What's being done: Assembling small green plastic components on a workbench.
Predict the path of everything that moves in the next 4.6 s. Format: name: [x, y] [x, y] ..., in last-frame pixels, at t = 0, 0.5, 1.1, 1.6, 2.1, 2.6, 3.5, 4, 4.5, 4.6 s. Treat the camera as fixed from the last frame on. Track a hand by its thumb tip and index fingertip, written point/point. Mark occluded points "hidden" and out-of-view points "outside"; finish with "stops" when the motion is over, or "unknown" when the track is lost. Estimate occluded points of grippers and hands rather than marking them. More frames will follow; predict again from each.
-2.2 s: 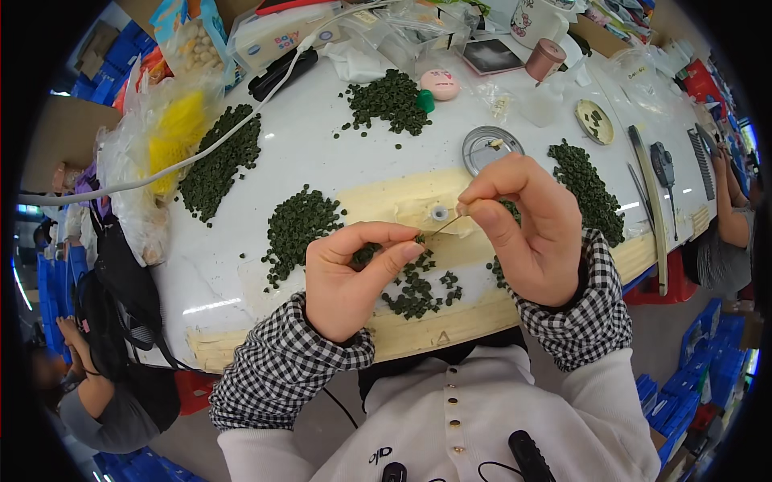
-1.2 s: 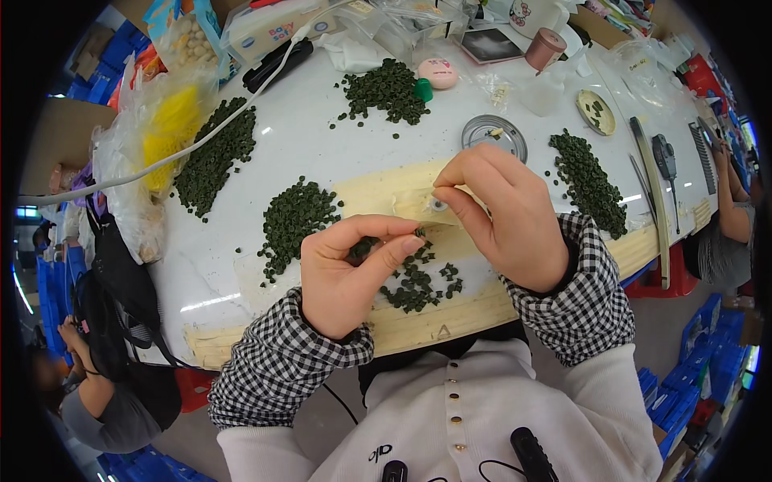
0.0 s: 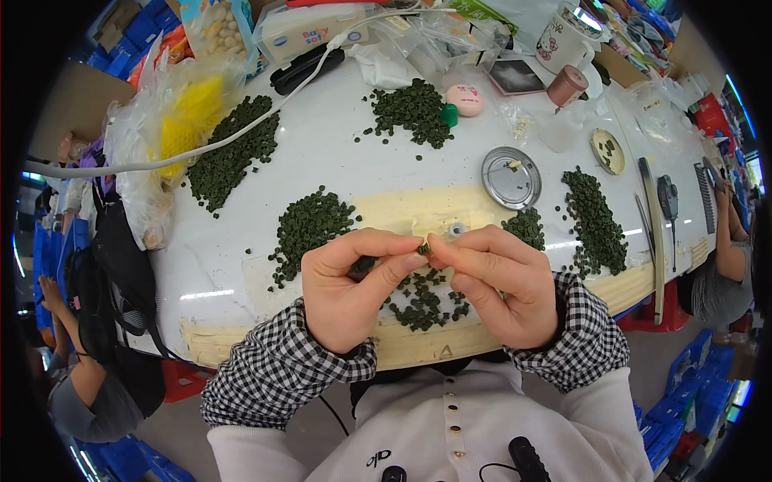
small green plastic component: hidden hidden hidden hidden hidden hidden [393, 256] [405, 250] stops
left hand: [410, 262]/[414, 245] [412, 264]/[417, 247] [415, 297]/[417, 288] [410, 261]/[432, 268] [418, 283]/[449, 295] [405, 257]/[432, 271] [376, 235]/[401, 249] [386, 244]/[412, 238] [386, 246]/[407, 228] [388, 248]/[408, 231]
right hand: [456, 278]/[434, 238] [452, 280]/[433, 246] [509, 290]/[514, 282] [505, 291]/[505, 278] [503, 269]/[511, 263] [462, 266]/[458, 247] [461, 264]/[453, 246] stops

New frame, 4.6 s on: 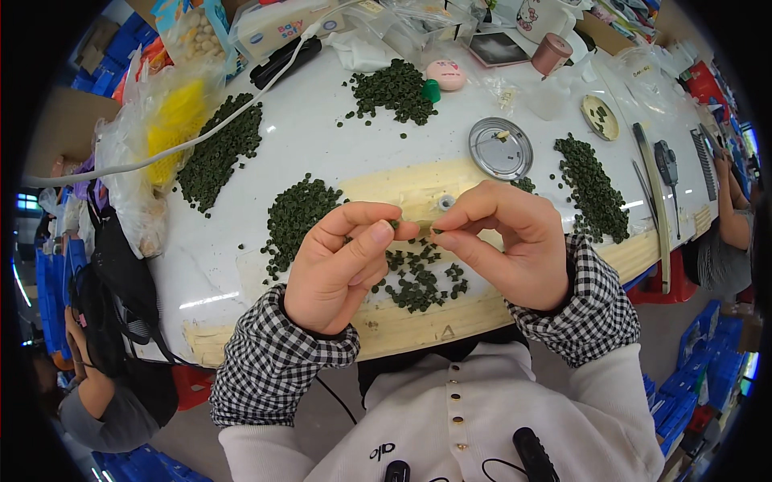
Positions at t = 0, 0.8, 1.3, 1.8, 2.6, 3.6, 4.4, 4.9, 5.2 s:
thin needle applicator with tan handle: [455, 206] [455, 206] [455, 206] [455, 206] [455, 206] [455, 206] [466, 240] [453, 245] [467, 228]
small green plastic component: [393, 224] [418, 247] [417, 246] [410, 240] [406, 231] [402, 228] [428, 249] stops
tiny green plastic insert: [437, 231] [425, 241] [423, 240] hidden hidden hidden hidden hidden hidden
left hand: [375, 229]/[394, 209] [411, 262]/[410, 238] [409, 260]/[407, 243] [404, 255]/[401, 238] [394, 247]/[398, 227] [392, 244]/[390, 229] [414, 261]/[415, 243] [416, 270]/[417, 253] [418, 271]/[419, 253]
right hand: [447, 239]/[444, 223] [440, 249]/[432, 234] [439, 249]/[431, 234] [438, 255]/[420, 237] [438, 258]/[412, 233] [472, 216]/[468, 187] [477, 227]/[483, 212] [464, 238]/[465, 226] [484, 218]/[482, 208]

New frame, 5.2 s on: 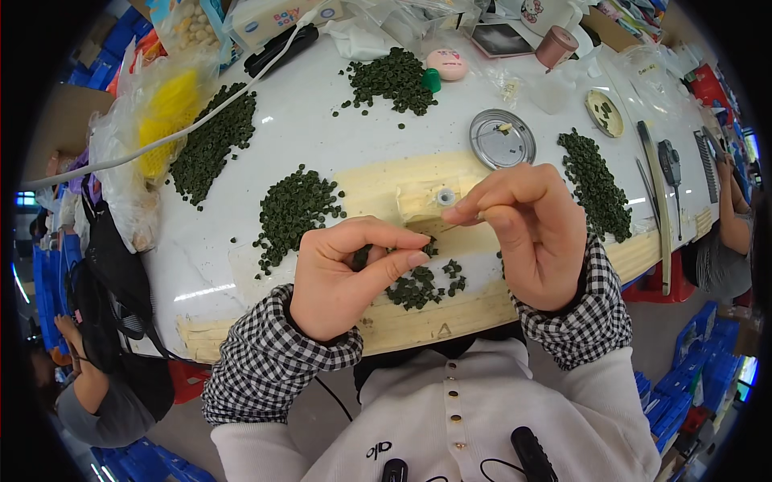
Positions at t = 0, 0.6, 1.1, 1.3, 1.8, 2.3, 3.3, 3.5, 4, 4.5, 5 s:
thin needle applicator with tan handle: [467, 222] [452, 198] stops
small green plastic component: [429, 248] [404, 224] [406, 226] [406, 227] [407, 229] hidden hidden hidden hidden hidden hidden
small green plastic piece: hidden hidden hidden hidden hidden hidden [421, 328] [421, 328] [423, 314] [425, 300] hidden
left hand: [414, 267]/[416, 248] [397, 238]/[395, 217] [396, 242]/[398, 220] [395, 243]/[399, 221] [395, 244]/[397, 223] [409, 276]/[408, 265] [357, 203]/[382, 230] [354, 203]/[387, 209] [359, 214]/[383, 203] [366, 220]/[388, 211] [388, 249]/[390, 238]
right hand: [485, 211]/[483, 201] [470, 213]/[469, 193] [441, 255]/[416, 220] [442, 259]/[415, 223] [444, 260]/[414, 222] [510, 235]/[507, 226] [508, 250]/[508, 242] [497, 270]/[488, 258] [444, 343]/[429, 329] [449, 307]/[440, 290] [473, 255]/[457, 234]

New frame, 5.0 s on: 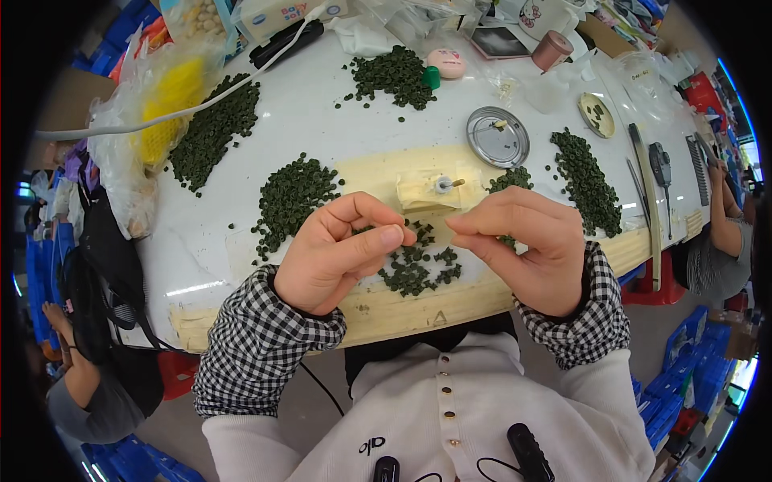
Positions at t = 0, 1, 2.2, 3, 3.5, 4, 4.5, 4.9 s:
left hand: [389, 233]/[391, 223] [401, 229]/[410, 212] [413, 241]/[412, 223] [411, 238]/[412, 223] [411, 236]/[412, 221] [407, 235]/[409, 214] [401, 234]/[406, 213] [398, 232]/[404, 213]
right hand: [470, 240]/[456, 219] [459, 229]/[446, 208] [449, 233]/[445, 216] [443, 236]/[440, 216] [441, 241]/[433, 219] [441, 244]/[428, 215] [443, 241]/[427, 210] [437, 246]/[419, 210]

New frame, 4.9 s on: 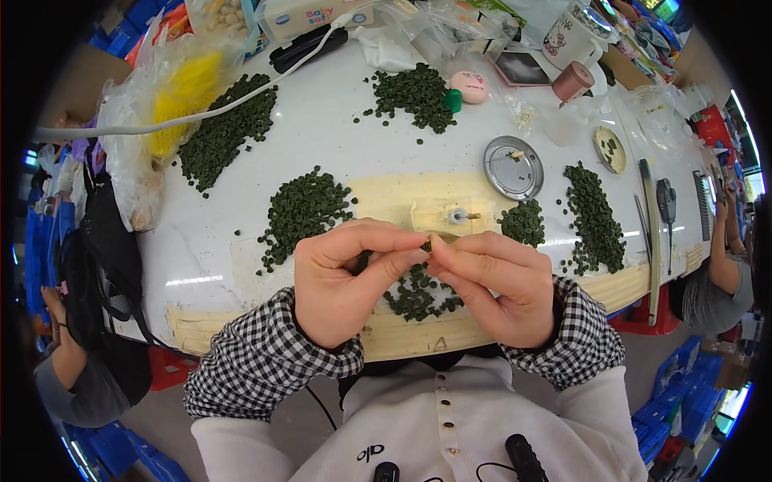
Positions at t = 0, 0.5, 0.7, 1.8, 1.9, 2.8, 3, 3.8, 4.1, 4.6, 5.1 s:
thin needle applicator with tan handle: [470, 216] [470, 216] [470, 216] [466, 255] [466, 255] [477, 206] [487, 226] [475, 250] [465, 211] [457, 208] [457, 208]
small green plastic component: [427, 246] [422, 242] [422, 240] [437, 260] [436, 260] [430, 250] [430, 251] [433, 254] [429, 250] [423, 239] [421, 248]
left hand: [409, 259]/[417, 240] [406, 256]/[409, 238] [403, 255]/[405, 240] [414, 272]/[423, 258] [415, 272]/[422, 259] [417, 263]/[421, 244] [418, 263]/[422, 245] [418, 268]/[425, 249] [417, 264]/[420, 243] [408, 256]/[411, 233] [405, 259]/[413, 240]
right hand: [446, 276]/[433, 241] [481, 244]/[484, 203] [493, 225]/[499, 194] [474, 250]/[476, 237] [474, 251]/[477, 236] [490, 211]/[502, 205] [494, 229]/[507, 218] [481, 245]/[490, 229] [478, 215]/[486, 205] [459, 263]/[444, 233] [452, 280]/[429, 247]

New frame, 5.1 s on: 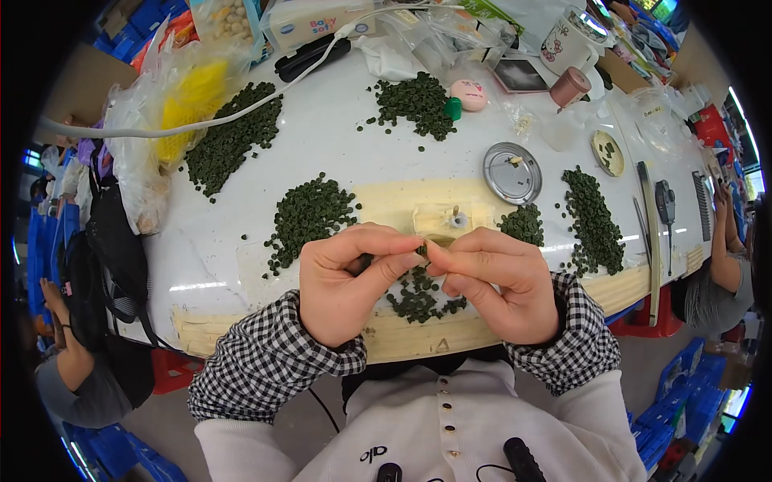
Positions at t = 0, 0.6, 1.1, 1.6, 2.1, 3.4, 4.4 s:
small green plastic component: [422, 251] [423, 252] [422, 252] [421, 253] [422, 293] hidden hidden
left hand: [406, 261]/[414, 244] [407, 263]/[413, 247] [406, 264]/[411, 245] [406, 261]/[412, 245] [411, 298]/[410, 293] [345, 273]/[376, 262] [425, 298]/[437, 284]
right hand: [451, 281]/[429, 250] [452, 285]/[431, 250] [452, 284]/[431, 248] [450, 283]/[430, 248] outside [508, 287]/[513, 277] [479, 296]/[475, 278]

